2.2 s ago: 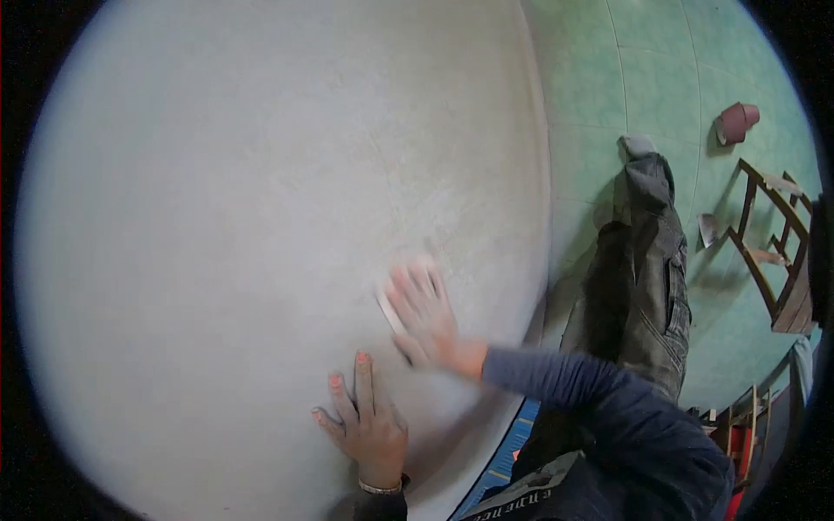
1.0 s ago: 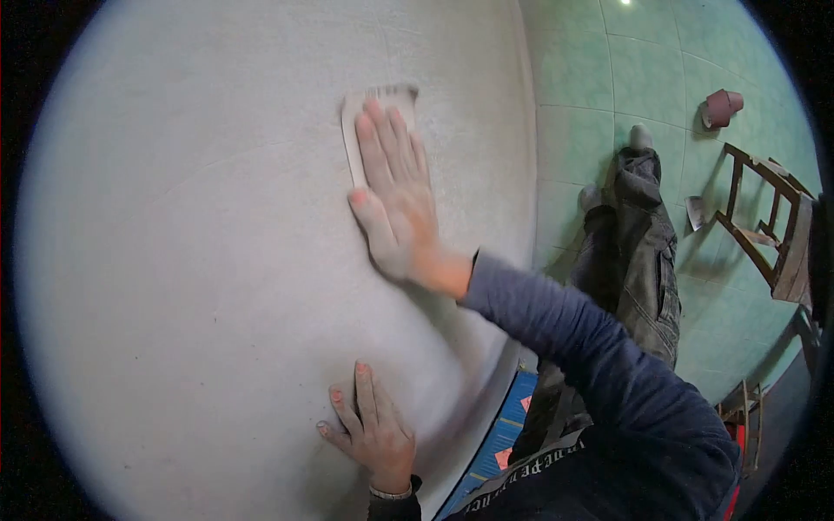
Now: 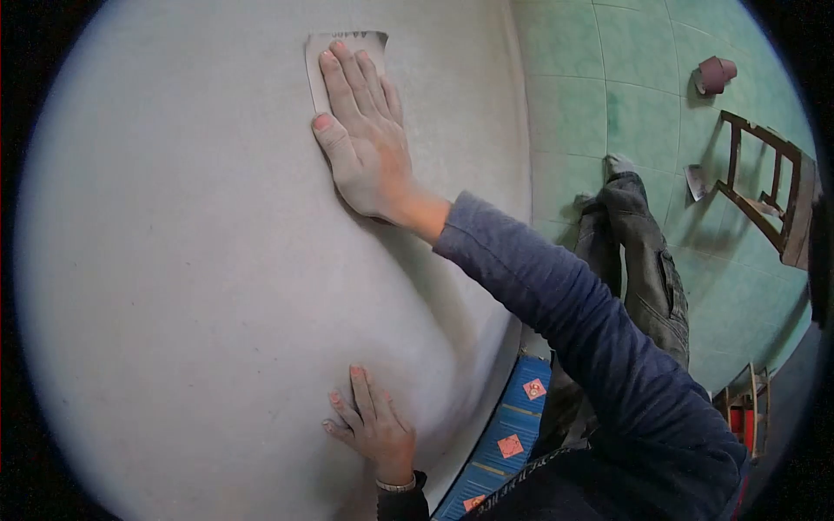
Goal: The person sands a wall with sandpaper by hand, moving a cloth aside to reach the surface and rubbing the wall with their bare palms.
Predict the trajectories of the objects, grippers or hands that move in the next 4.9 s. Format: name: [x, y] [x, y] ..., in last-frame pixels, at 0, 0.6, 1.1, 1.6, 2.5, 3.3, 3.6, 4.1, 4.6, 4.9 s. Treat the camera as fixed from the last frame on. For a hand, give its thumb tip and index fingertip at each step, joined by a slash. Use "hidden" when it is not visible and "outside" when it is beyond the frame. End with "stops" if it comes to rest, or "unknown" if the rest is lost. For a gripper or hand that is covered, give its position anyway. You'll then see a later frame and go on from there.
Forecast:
sandpaper sheet with white backing: [351, 99] [534, 218] [555, 250] [533, 308] [594, 282] [653, 110] [582, 227] [603, 202] [640, 203] [486, 338]
left hand: [405, 401]/[380, 376] [490, 404]/[470, 381] [527, 412]/[511, 382] [525, 438]/[497, 416] [587, 390]/[562, 372] [596, 297]/[589, 256] [586, 314]/[576, 277] [578, 360]/[563, 328] [527, 475]/[483, 484] [497, 402]/[461, 399]
right hand: [357, 178]/[365, 103] [508, 289]/[526, 220] [517, 331]/[542, 258] [490, 375]/[514, 306] [548, 345]/[606, 269] [618, 170]/[654, 102] [546, 257]/[589, 201] [557, 247]/[614, 179] [586, 247]/[669, 167] [454, 342]/[472, 302]

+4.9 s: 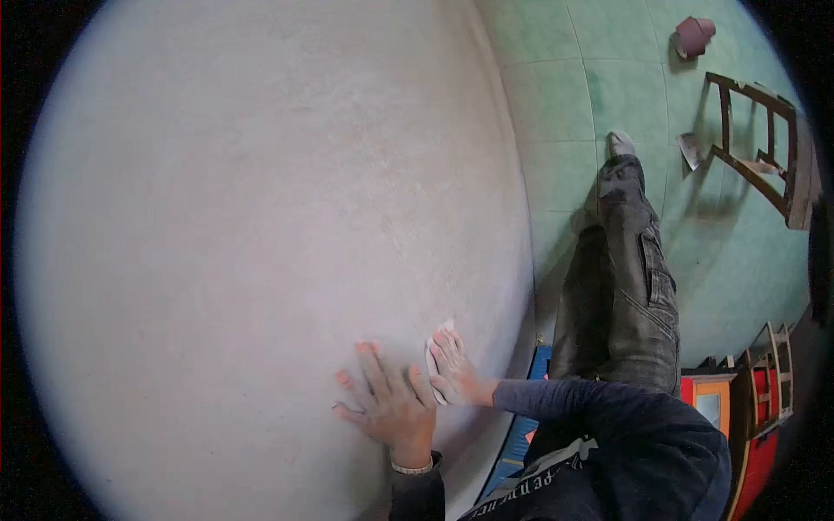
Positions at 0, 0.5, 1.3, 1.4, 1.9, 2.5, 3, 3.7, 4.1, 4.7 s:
sandpaper sheet with white backing: [444, 359] [369, 316] [227, 181] [349, 321] [389, 337] [346, 331] [280, 284] [238, 231] [215, 216] [257, 314]
left hand: [403, 367]/[362, 347] [350, 347]/[318, 325] [346, 363]/[316, 338] [350, 365]/[318, 340] [355, 358]/[314, 342] [324, 358]/[293, 346] [306, 353]/[274, 337] [301, 346]/[274, 330] [284, 357]/[257, 339] [272, 402]/[246, 387]
right hand: [422, 366]/[420, 329] [352, 335]/[343, 300] [229, 220]/[218, 170] [331, 321]/[321, 282] [367, 338]/[353, 307] [341, 342]/[323, 313] [276, 298]/[257, 260] [236, 248]/[230, 208] [218, 244]/[211, 205] [257, 324]/[237, 281]

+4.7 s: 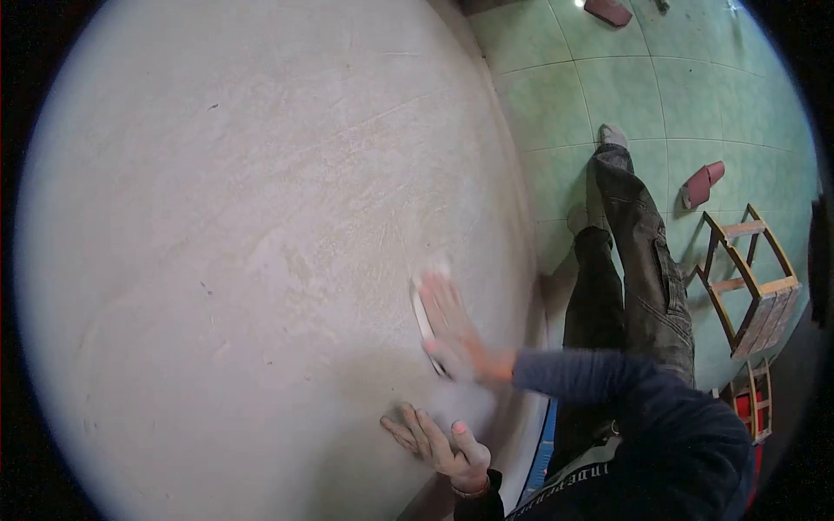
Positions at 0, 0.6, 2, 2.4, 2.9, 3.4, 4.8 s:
sandpaper sheet with white backing: [437, 314] [428, 195] [382, 255] [321, 143] [325, 187] [322, 249] [286, 121]
left hand: [460, 422]/[417, 404] [431, 410]/[382, 393] [349, 316]/[287, 297] [297, 346]/[256, 324] [276, 320]/[252, 300] [281, 264]/[256, 249] [245, 207]/[221, 198]
right hand: [418, 323]/[417, 265] [403, 286]/[415, 265] [398, 287]/[395, 278] [301, 190]/[317, 142] [301, 227]/[322, 169] [309, 259]/[306, 217] [270, 161]/[271, 129]

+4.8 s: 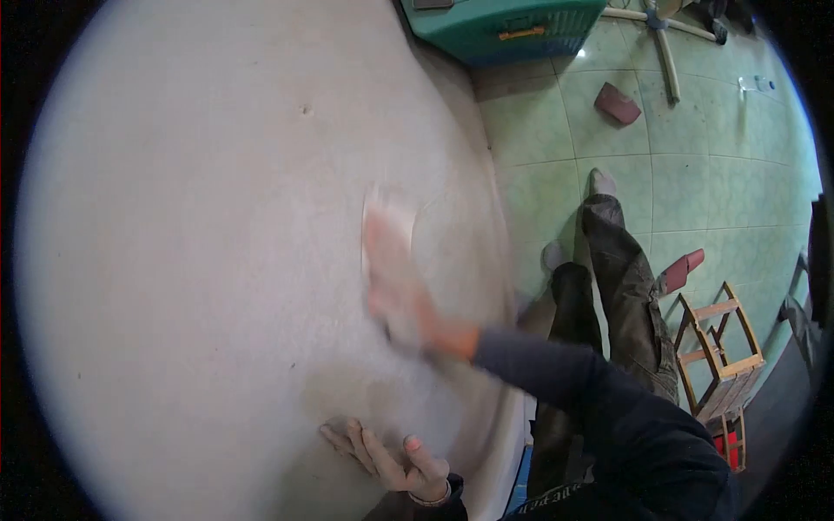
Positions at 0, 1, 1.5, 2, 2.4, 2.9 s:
sandpaper sheet with white backing: [390, 245] [358, 202] [336, 92] [344, 64] [347, 14] outside
left hand: [411, 437]/[360, 419] [389, 391]/[325, 362] [387, 388]/[331, 356] [319, 339]/[249, 297] [334, 213]/[275, 182] [309, 150]/[250, 130]
right hand: [370, 308]/[365, 254] [337, 249]/[335, 180] [306, 155]/[322, 90] [311, 107]/[334, 65] [320, 58]/[338, 24] [300, 18]/outside

